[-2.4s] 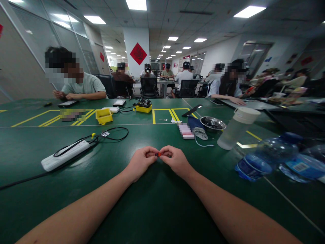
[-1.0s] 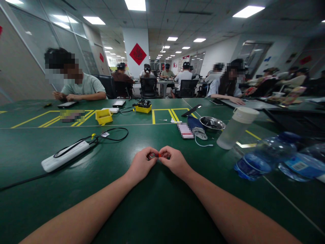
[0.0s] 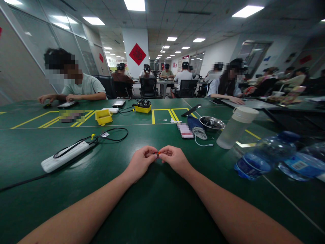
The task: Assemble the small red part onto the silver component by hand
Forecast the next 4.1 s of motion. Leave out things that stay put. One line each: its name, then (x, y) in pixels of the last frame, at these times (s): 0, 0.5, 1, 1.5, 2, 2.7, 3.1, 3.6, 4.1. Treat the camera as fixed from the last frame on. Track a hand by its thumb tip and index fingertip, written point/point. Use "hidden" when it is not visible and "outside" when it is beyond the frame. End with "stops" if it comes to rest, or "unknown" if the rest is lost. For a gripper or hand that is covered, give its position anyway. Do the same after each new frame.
right hand: (159, 156)/(159, 154) (158, 157)/(154, 153) (158, 161)/(154, 147) (159, 156)/(158, 152) stops

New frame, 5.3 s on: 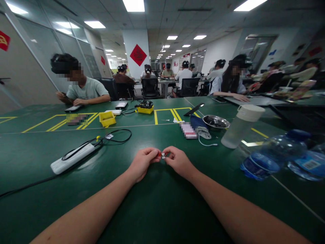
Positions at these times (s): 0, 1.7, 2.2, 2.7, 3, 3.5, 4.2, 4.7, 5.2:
left hand: (158, 150)/(161, 154) (150, 144)/(157, 151) (150, 145)/(157, 150) (151, 145)/(157, 150) (153, 147)/(159, 151) (158, 155)/(159, 152) stops

